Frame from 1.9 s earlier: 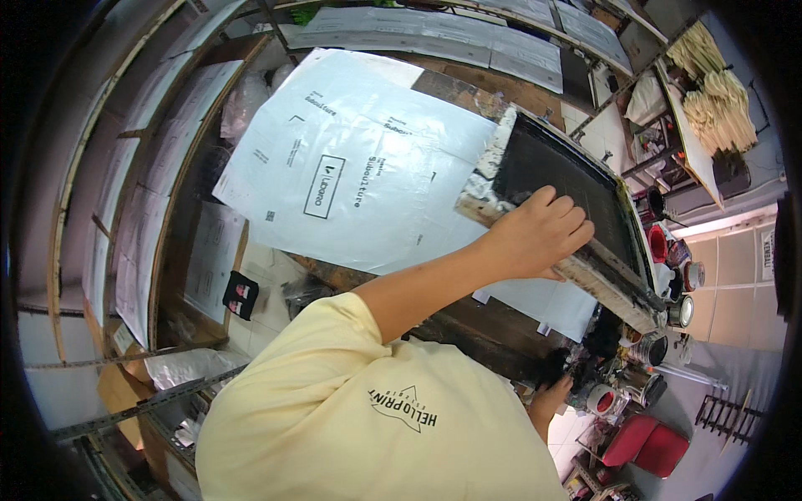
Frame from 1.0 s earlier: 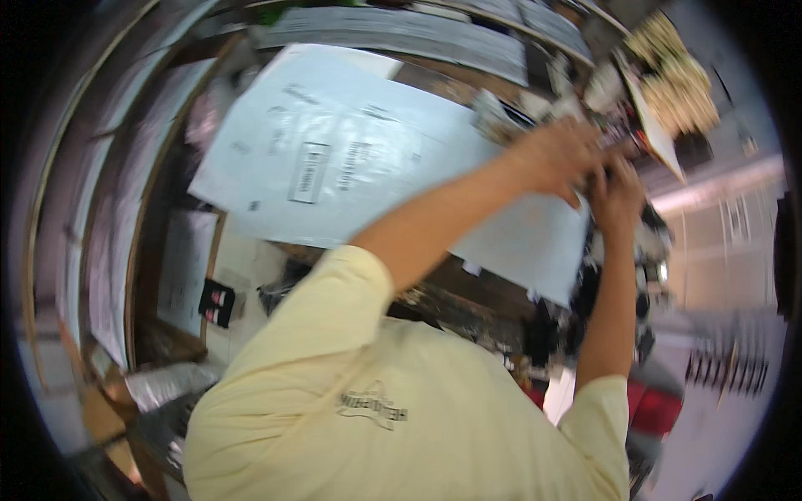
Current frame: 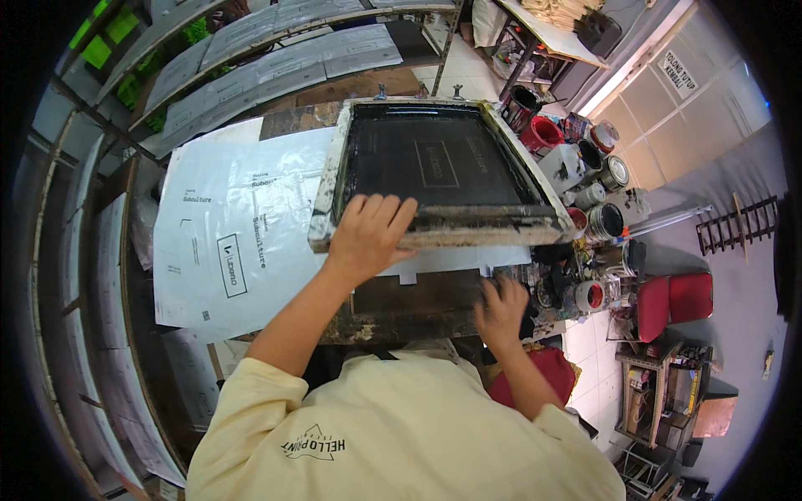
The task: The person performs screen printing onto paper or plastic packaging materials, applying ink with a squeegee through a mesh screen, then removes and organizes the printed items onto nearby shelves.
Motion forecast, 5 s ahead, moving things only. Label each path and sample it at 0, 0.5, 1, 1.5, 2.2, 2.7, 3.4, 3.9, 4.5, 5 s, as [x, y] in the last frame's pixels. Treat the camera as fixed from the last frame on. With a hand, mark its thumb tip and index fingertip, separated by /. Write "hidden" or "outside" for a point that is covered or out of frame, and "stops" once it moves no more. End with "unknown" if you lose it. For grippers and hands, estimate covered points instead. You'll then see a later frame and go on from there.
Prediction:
wooden screen printing frame: [432, 169] [425, 162] [417, 143] [435, 138] [449, 150] [434, 158] [429, 184] [422, 190] stops
ink-covered black squeegee: [457, 214] [456, 210] [452, 195] [471, 181] [475, 134] [478, 134] [450, 240] [424, 125] [423, 139] [438, 263]
black rag: [499, 291] [484, 300] hidden hidden [524, 312] stops
left hand: [409, 253]/[412, 204] [408, 257]/[411, 206] [422, 228]/[414, 193] [409, 227]/[413, 167] [415, 174]/[416, 104] [426, 204]/[427, 121] [371, 285]/[336, 247] [371, 302]/[333, 264] [370, 300]/[332, 261] [372, 291]/[336, 254]
right hand: [480, 302]/[488, 276] [480, 306]/[484, 288] [401, 196]/[395, 192] [427, 243]/[420, 234] [526, 281]/[538, 265] [435, 131]/[460, 121] [449, 250]/[435, 225] [424, 133]/[413, 121] [409, 145]/[411, 134] [425, 270]/[425, 251]

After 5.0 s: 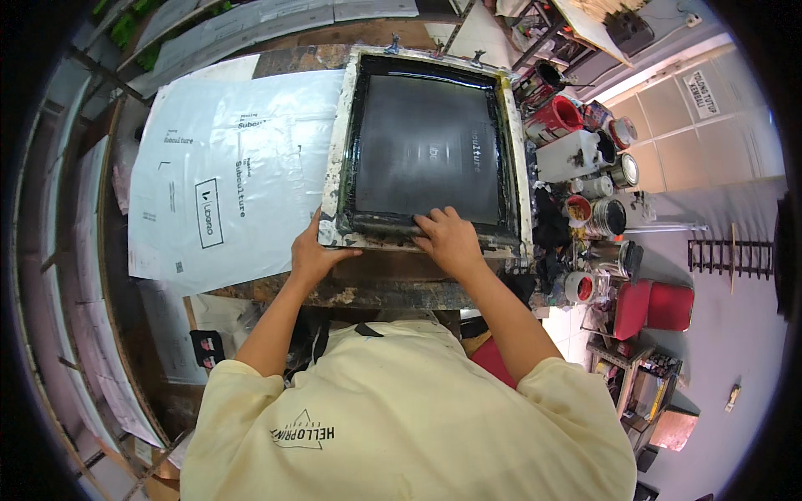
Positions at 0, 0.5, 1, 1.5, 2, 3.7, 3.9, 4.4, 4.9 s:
wooden screen printing frame: [426, 153] [428, 155] [429, 158] [426, 152] [422, 156] [462, 53] [455, 41] [443, 46] [431, 50]
ink-covered black squeegee: [432, 230] [434, 236] [426, 233] [427, 207] [429, 90] [503, 25] [503, 17] [496, 18] [511, 20]
left hand: [358, 252]/[322, 207] [357, 252]/[322, 210] [354, 256]/[323, 217] [355, 264]/[323, 225] [353, 270]/[318, 230] [333, 231]/[329, 226] [343, 220]/[340, 217] [338, 206]/[332, 203] [192, 297]/[194, 305]
right hand: [418, 236]/[420, 215] [417, 244]/[418, 224] [411, 247]/[410, 222] [416, 223]/[410, 195] [416, 96]/[417, 82] [465, 13]/[488, 5] [477, 4]/[498, 1] [493, 11]/outside [499, 5]/outside

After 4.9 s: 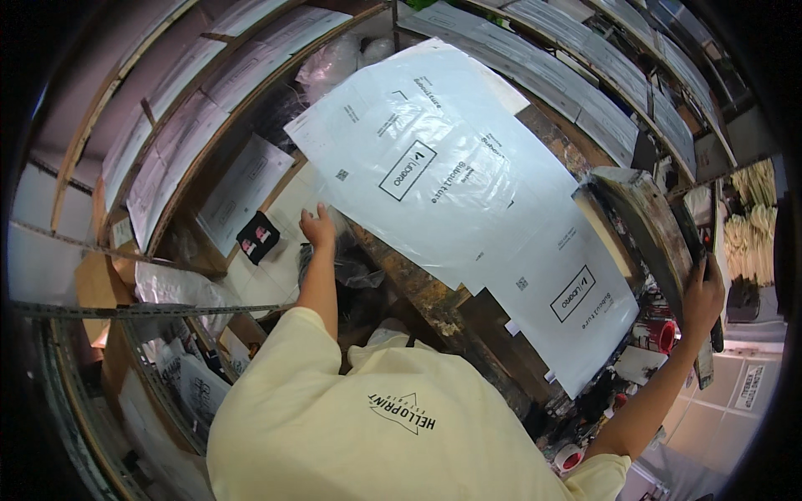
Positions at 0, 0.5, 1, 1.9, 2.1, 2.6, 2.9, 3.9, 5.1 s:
wooden screen printing frame: [652, 244] [656, 260] [647, 259] [676, 260] [678, 251] [677, 252] [672, 256] [648, 232] [638, 236]
ink-covered black squeegee: [699, 269] [694, 279] [687, 277] [702, 270] [705, 260] [703, 263] [703, 267] [694, 272] [668, 294]
white printed plastic bag: [570, 294] [570, 294] [570, 294] [570, 294] [570, 294] [574, 297] [578, 297] [513, 145] [482, 130]
white printed plastic bag: [420, 178] [420, 183] [385, 188] [399, 194] stops
left hand: [322, 202]/[313, 207] [322, 200]/[323, 205] [282, 223]/[292, 226] [535, 255]/[529, 237] [532, 250]/[528, 235] [539, 243]/[534, 235] [566, 237]/[559, 238] [490, 68]/[484, 68] [433, 69]/[444, 73]
right hand: [703, 258]/[709, 255] [694, 269]/[703, 264] [687, 263]/[696, 259] [699, 259]/[706, 263] [702, 252]/[708, 257] [701, 253]/[710, 253] [701, 259]/[708, 258] [703, 272]/[707, 275] [686, 292]/[694, 300]

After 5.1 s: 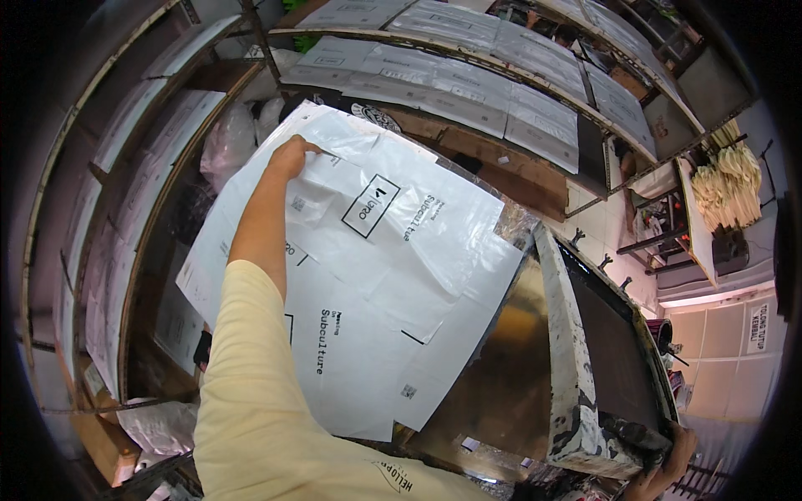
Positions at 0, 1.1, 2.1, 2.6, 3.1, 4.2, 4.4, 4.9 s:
wooden screen printing frame: [604, 357] [598, 359] [601, 368] [618, 392] [637, 409] [620, 454] [597, 444] [574, 428]
ink-covered black squeegee: [637, 438] [637, 444] [657, 421] [662, 411] [669, 416] [613, 430] [579, 429] [626, 428]
white printed plastic bag: [382, 213] [378, 200] [367, 200] stops
white printed plastic bag: [313, 344] [313, 344] [313, 344] [294, 350] [389, 428] [468, 454] stops
left hand: [301, 152]/[318, 150] [295, 133]/[314, 109] [387, 419]/[391, 408] [379, 415]/[377, 409] [486, 452]/[485, 442] [536, 452]/[602, 436] [506, 447]/[551, 445] [482, 449]/[499, 441]
right hand: [655, 454]/[674, 424] [656, 457]/[670, 430] [671, 431]/[681, 405] [661, 405]/[679, 384] [661, 410]/[676, 393] [587, 449]/[611, 434] [562, 444]/[582, 433] [636, 441]/[649, 425]

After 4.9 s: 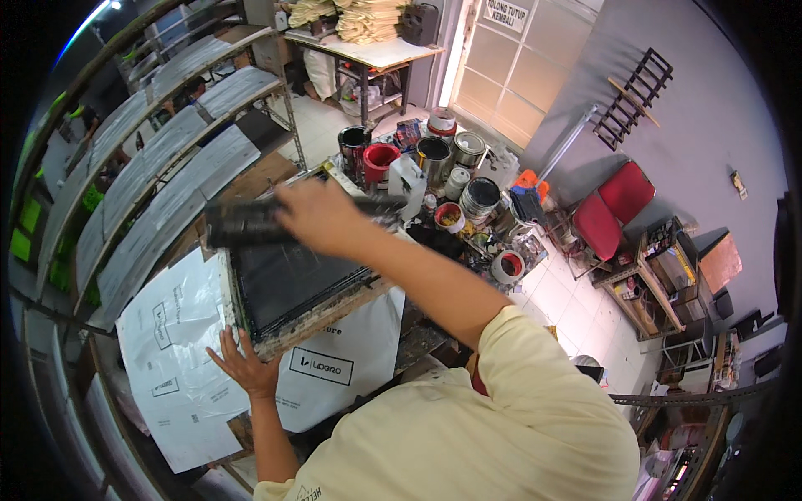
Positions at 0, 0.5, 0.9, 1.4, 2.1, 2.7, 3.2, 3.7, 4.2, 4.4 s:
wooden screen printing frame: [307, 263] [314, 248] [306, 245] [304, 232] [281, 197] [285, 201] [284, 194] [286, 203] [292, 209] [295, 210]
ink-covered black squeegee: [305, 218] [450, 158] [453, 169] stops
red plastic ink cup: [380, 163] [380, 163] [380, 163] [380, 163] hidden hidden hidden hidden [356, 204] [344, 200]
left hand: [284, 343]/[240, 328] [285, 351]/[242, 330] [276, 347]/[229, 322] [252, 324]/[210, 291] [203, 275]/[165, 231] [216, 287]/[176, 242] [204, 277]/[168, 232] [212, 283]/[175, 243] [219, 280]/[183, 246] [218, 277]/[185, 247]
right hand: [283, 218]/[286, 200] [450, 137]/[461, 129] [449, 149]/[460, 145] [458, 126]/[464, 117] [364, 181]/[368, 166] [373, 156]/[379, 149] [351, 177]/[353, 166] [348, 187]/[346, 175] [366, 181]/[361, 167] [386, 221]/[388, 203]

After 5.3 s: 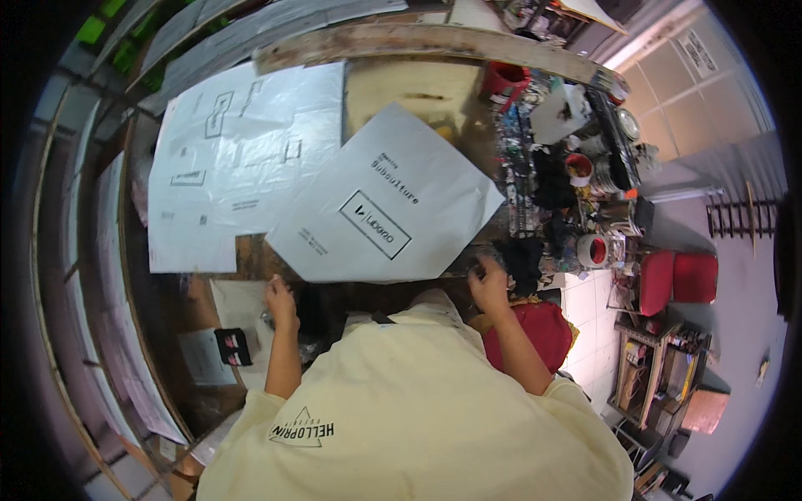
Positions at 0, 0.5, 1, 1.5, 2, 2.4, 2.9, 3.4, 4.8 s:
black rag: [520, 263] [520, 263] [520, 263] [520, 263] [520, 263] [520, 258] [509, 242] hidden hidden
white printed plastic bag: [382, 213] [381, 213] [380, 213] [407, 181] [385, 182] [390, 184] [390, 184] [390, 184] hidden
left hand: [277, 272]/[280, 274] [296, 273]/[313, 274] [306, 273]/[315, 278] [301, 180]/[302, 189] [286, 184]/[272, 176] [326, 288]/[324, 276] [322, 350]/[317, 347] [352, 354]/[349, 354] [353, 344]/[344, 349]
right hand: [477, 265]/[484, 249] [491, 195]/[512, 174] [493, 184]/[505, 173] [519, 211]/[527, 208] [481, 257]/[493, 249] [509, 284]/[525, 269] [508, 262]/[509, 244] [440, 248]/[435, 224] [255, 208]/[259, 191]

